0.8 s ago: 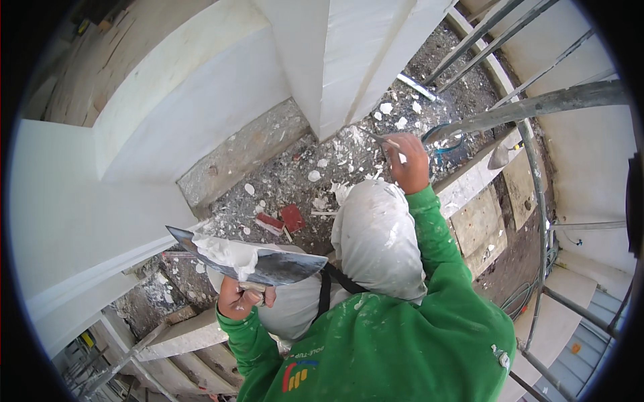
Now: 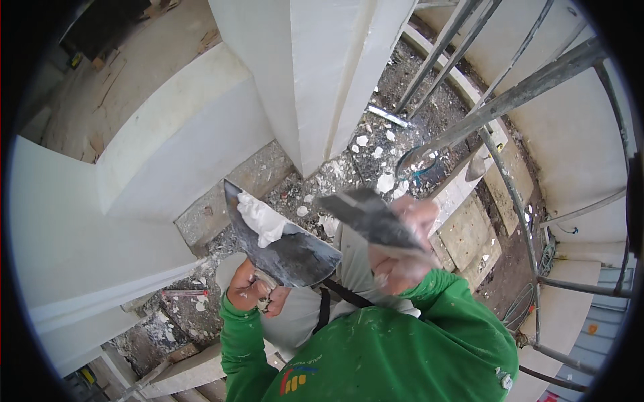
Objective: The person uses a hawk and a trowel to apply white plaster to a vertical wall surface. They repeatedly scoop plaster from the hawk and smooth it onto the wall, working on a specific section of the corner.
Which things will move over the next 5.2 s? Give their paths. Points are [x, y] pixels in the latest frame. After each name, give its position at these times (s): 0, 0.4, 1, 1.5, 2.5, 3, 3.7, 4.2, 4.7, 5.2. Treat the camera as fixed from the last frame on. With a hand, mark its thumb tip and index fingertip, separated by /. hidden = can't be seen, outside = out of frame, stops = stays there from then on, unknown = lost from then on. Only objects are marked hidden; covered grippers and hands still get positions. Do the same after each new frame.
wide rounded taping knife (plaster hawk): [279, 248] [228, 243] [213, 250] [212, 250] [244, 255] [228, 255] [232, 249] [250, 232] [276, 245] [229, 230]
small rectangular scraper with wooden grip: [372, 220] [395, 146] [351, 152] [348, 148] [382, 152] [343, 161] [351, 131] [377, 76] [428, 131] [380, 146]
left hand: [260, 287]/[276, 251] [230, 279]/[231, 245] [228, 287]/[220, 264] [225, 285]/[220, 263] [248, 289]/[249, 254] [239, 288]/[230, 266] [241, 284]/[240, 258] [250, 270]/[257, 243] [258, 281]/[275, 242] [236, 269]/[231, 236]
right hand: [377, 240]/[373, 206] [401, 155]/[400, 161] [354, 152]/[355, 157] [350, 148]/[351, 153] [387, 167]/[380, 155] [352, 157]/[348, 155] [363, 127]/[359, 124] [396, 62]/[383, 62] [438, 180]/[435, 162] [387, 153]/[384, 151]

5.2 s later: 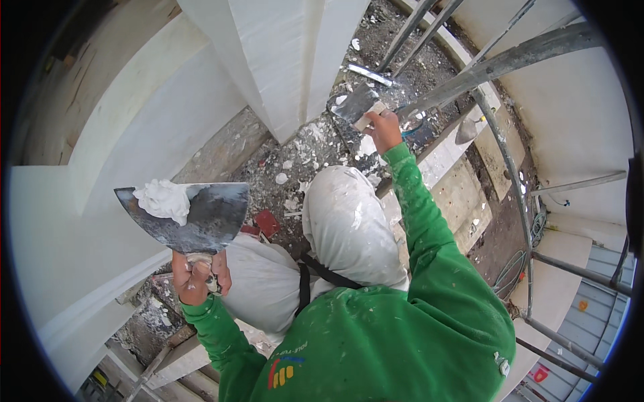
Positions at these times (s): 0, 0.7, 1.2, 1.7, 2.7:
wide rounded taping knife (plaster hawk): [188, 219] [186, 233] [203, 212] [239, 216] [186, 244]
small rectangular scraper with wooden grip: [358, 107] [319, 110] [345, 34] [415, 41] [337, 128]
left hand: [199, 262]/[192, 224] [204, 269]/[195, 245] [210, 252]/[212, 222] [227, 261]/[243, 220] [202, 279]/[198, 263]
right hand: [366, 114]/[363, 112] [331, 101]/[328, 99] [373, 20]/[361, 22] [449, 86]/[432, 72] [340, 120]/[337, 124]

